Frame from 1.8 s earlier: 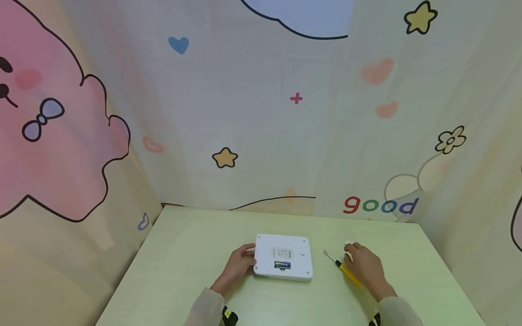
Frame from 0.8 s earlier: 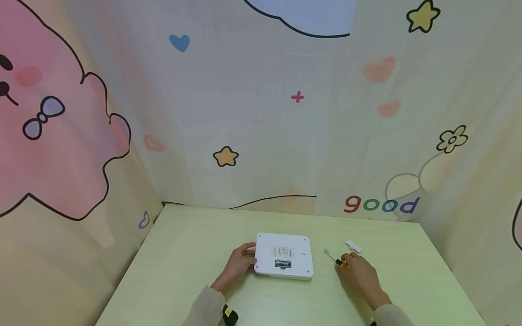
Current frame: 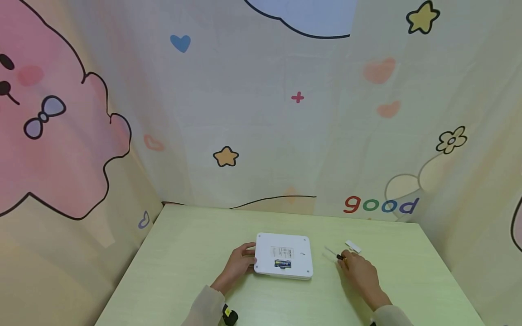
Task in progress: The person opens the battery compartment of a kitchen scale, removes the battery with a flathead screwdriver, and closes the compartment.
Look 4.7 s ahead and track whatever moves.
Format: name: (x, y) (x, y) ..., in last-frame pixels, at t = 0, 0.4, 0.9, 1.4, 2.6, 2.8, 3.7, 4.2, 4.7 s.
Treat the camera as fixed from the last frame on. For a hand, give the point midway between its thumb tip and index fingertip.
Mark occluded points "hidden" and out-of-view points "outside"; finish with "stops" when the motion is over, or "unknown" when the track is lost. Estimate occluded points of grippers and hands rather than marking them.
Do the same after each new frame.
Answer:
yellow-handled flathead screwdriver: (343, 259) (343, 256) (341, 254) (337, 253) (319, 259) (317, 261) (312, 263) (305, 260) (299, 260)
right hand: (338, 254) (335, 249) (333, 248) (328, 247) (312, 254) (310, 255) (307, 258) (305, 255) (303, 252)

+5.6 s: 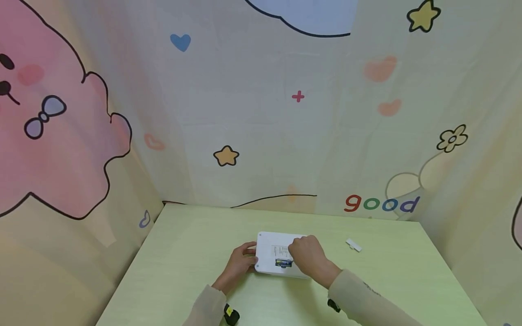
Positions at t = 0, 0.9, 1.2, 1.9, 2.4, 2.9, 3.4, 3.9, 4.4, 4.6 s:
yellow-handled flathead screwdriver: (293, 259) (297, 259) (299, 259) (309, 260) (314, 263) (315, 265) (316, 265) (316, 264) (319, 262) (321, 261)
right hand: (298, 248) (304, 251) (304, 252) (306, 255) (307, 257) (307, 258) (307, 258) (308, 257) (311, 255) (312, 254)

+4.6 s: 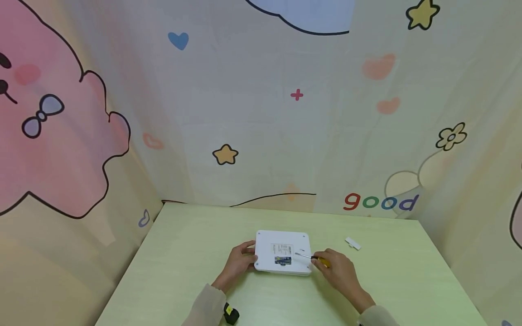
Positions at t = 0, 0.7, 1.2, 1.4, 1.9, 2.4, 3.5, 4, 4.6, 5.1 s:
yellow-handled flathead screwdriver: (320, 259) (320, 256) (318, 257) (317, 258) (315, 261) (312, 262) (301, 258) (297, 260) (300, 259) (306, 260)

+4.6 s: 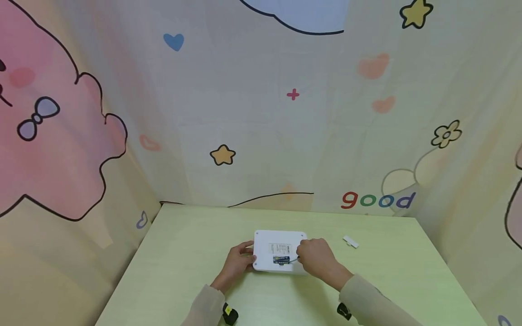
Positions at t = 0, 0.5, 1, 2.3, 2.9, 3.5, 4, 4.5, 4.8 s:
yellow-handled flathead screwdriver: (299, 258) (304, 258) (306, 263) (313, 258) (303, 257) (293, 258) (294, 258) (297, 259) (303, 258)

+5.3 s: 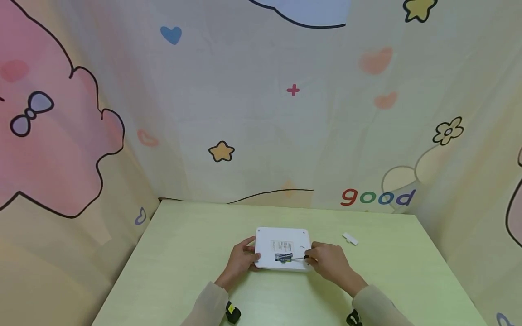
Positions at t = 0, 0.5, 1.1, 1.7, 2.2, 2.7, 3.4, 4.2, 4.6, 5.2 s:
yellow-handled flathead screwdriver: (312, 258) (316, 263) (316, 263) (317, 265) (324, 262) (329, 259) (339, 260) (349, 263) stops
right hand: (306, 253) (306, 256) (306, 257) (307, 257) (315, 253) (320, 252) (330, 250) (339, 255) stops

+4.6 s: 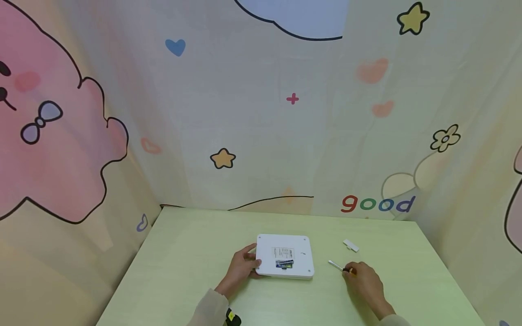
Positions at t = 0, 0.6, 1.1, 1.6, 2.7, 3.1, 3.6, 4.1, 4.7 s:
right hand: (341, 265) (342, 263) (335, 253) (326, 250) (302, 252) (295, 254) stops

